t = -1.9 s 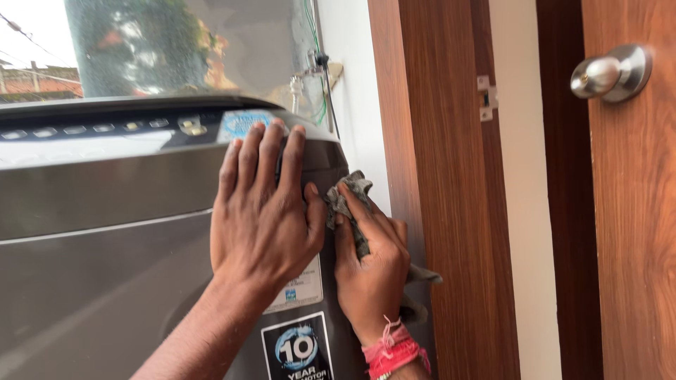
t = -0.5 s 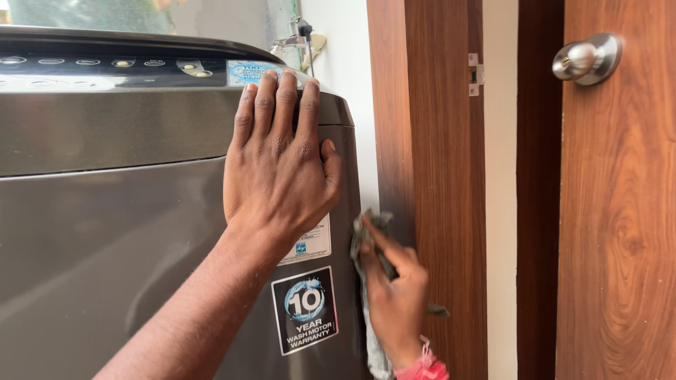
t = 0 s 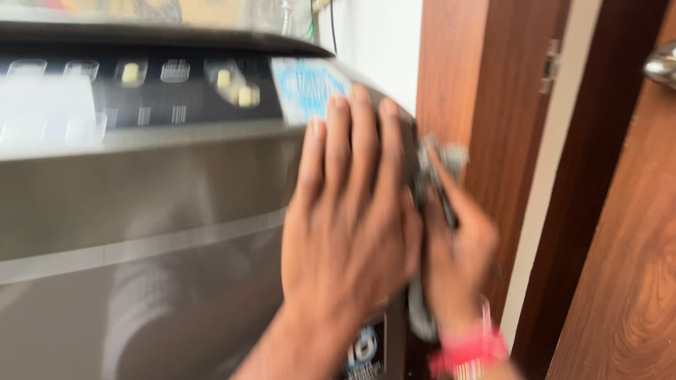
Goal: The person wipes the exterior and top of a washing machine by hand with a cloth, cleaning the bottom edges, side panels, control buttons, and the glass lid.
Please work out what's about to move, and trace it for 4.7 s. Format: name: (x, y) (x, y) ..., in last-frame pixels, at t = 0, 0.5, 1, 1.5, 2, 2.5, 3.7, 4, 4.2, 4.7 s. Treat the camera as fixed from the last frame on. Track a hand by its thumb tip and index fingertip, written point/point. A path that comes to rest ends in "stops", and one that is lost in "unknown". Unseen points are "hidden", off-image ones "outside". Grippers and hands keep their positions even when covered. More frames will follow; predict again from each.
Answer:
grey cleaning cloth: (438, 179) (405, 223) (413, 268) (414, 187) (411, 242) (413, 216) (413, 271) (418, 268) (417, 227) (417, 285)
left hand: (399, 193)/(378, 107) (367, 205)/(357, 170) (403, 210)/(383, 165) (410, 214)/(387, 163) (404, 213)/(379, 160) (401, 205)/(385, 171) (413, 218)/(390, 183) (414, 218)/(390, 181) (414, 214)/(392, 176) (412, 212)/(390, 177)
right hand: (427, 195)/(434, 160) (376, 235)/(378, 202) (412, 264)/(405, 248) (415, 189)/(400, 179) (417, 243)/(403, 243) (419, 226)/(400, 220) (420, 273)/(404, 262) (429, 273)/(410, 256) (428, 233)/(409, 220) (420, 288)/(405, 273)

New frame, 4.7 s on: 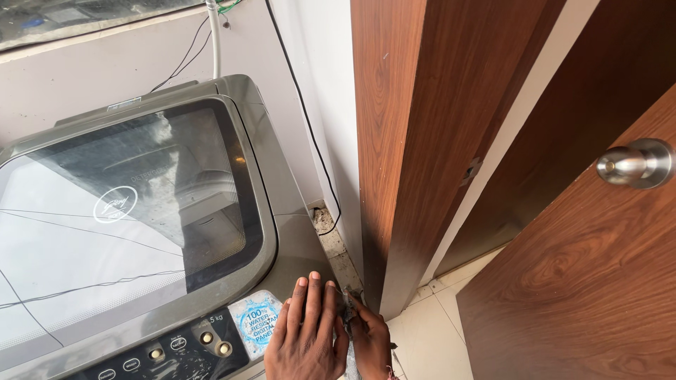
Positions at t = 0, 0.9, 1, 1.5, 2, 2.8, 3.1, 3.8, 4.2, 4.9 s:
grey cleaning cloth: (351, 308) (351, 317) (351, 333) (328, 272) (342, 308) (339, 281) (321, 239) (332, 240) (330, 240) (321, 209)
left hand: (337, 322)/(326, 284) (335, 327)/(323, 281) (332, 313)/(317, 269) (315, 284)/(300, 245) (312, 277)/(296, 242) (304, 269)/(288, 233) (304, 245)/(290, 210) (304, 234)/(293, 202) (302, 235)/(290, 203) (298, 233)/(289, 193)
right hand: (352, 313)/(345, 294) (353, 305)/(344, 287) (351, 307)/(342, 291) (330, 275)/(320, 255) (343, 275)/(333, 260) (335, 263)/(325, 250) (325, 244)/(318, 223) (336, 239)/(327, 221) (331, 244)/(324, 234) (317, 215)/(314, 209)

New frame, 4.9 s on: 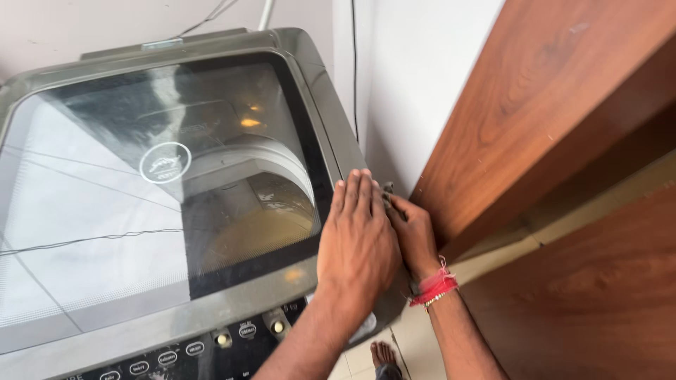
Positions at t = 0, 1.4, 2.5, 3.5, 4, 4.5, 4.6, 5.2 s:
grey cleaning cloth: (388, 196) (367, 141) (351, 105) (340, 88) (336, 79) (334, 77) (330, 70) (329, 64)
left hand: (383, 227)/(371, 180) (367, 136)/(346, 107) (340, 85)/(326, 63) (334, 79)/(317, 57) (332, 81)/(319, 56) (327, 78)/(309, 53) stops
right hand: (385, 203)/(377, 195) (369, 153)/(362, 140) (351, 112)/(346, 107) (337, 98)/(333, 91) (334, 87)/(331, 77) (335, 83)/(330, 78) (332, 74)/(326, 68) (328, 70)/(325, 64)

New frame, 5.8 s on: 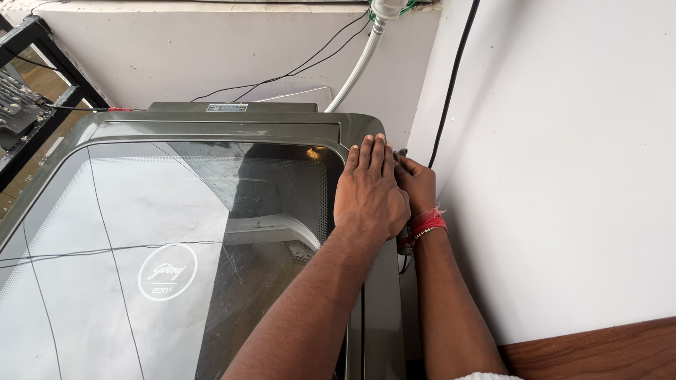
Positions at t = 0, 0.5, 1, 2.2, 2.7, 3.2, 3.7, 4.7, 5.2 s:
grey cleaning cloth: (399, 159) (393, 136) (395, 137) (398, 138) (397, 131) (396, 148) (399, 149) (403, 170) (403, 161)
left hand: (391, 189)/(384, 144) (395, 189)/(383, 146) (396, 184)/(385, 142) (402, 187)/(389, 145) (400, 185)/(387, 142) (398, 187)/(387, 144) (395, 185)/(385, 146) (397, 179)/(385, 143) (394, 175)/(384, 140)
right hand: (396, 159)/(392, 155) (389, 139)/(386, 133) (395, 142)/(392, 135) (392, 141)/(393, 133) (398, 137)/(396, 127) (392, 148)/(389, 148) (393, 152)/(390, 144) (398, 175)/(391, 168) (398, 161)/(393, 153)

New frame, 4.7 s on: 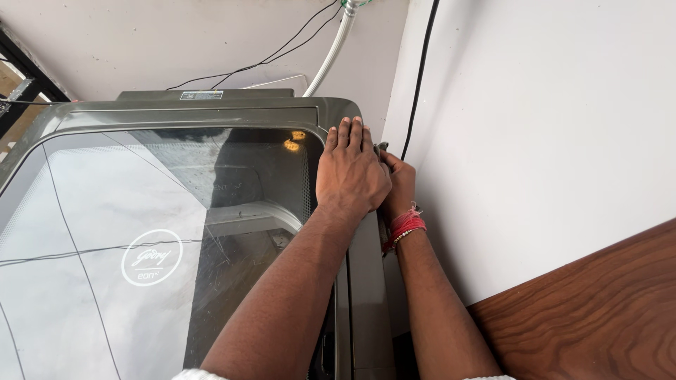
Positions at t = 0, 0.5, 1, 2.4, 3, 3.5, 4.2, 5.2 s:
grey cleaning cloth: (380, 154) (379, 144) (381, 158) (386, 185) (393, 204) (401, 228) (410, 254) (417, 275)
left hand: (374, 161)/(361, 128) (370, 157)/(360, 124) (373, 160)/(361, 127) (373, 164)/(361, 133) (386, 219)/(376, 176) (387, 243)/(379, 199) (394, 278)/(386, 226) (400, 303)/(393, 249)
right hand: (376, 160)/(369, 153) (375, 144)/(370, 138) (373, 162)/(372, 157) (375, 190)/(373, 189) (386, 204)/(382, 194) (399, 230)/(395, 214) (408, 258)/(407, 238) (414, 282)/(411, 259)

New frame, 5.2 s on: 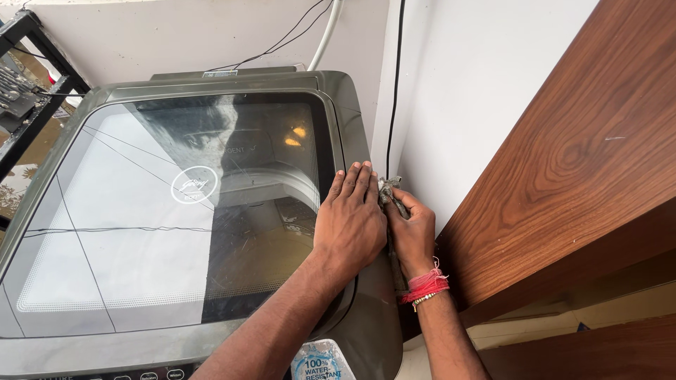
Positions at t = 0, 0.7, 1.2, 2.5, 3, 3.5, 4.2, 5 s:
grey cleaning cloth: (389, 196) (390, 211) (392, 237) outside outside outside outside outside
left hand: (373, 209)/(367, 172) (373, 221)/(367, 184) (372, 241)/(365, 198) (374, 276)/(366, 228) (365, 300)/(367, 253) (322, 371)/(335, 315) outside/(270, 341) outside/(258, 354)
right hand: (386, 200)/(384, 186) (386, 214)/(384, 200) (389, 238)/(384, 222) (411, 353)/(406, 336) outside/(379, 374) outside outside outside

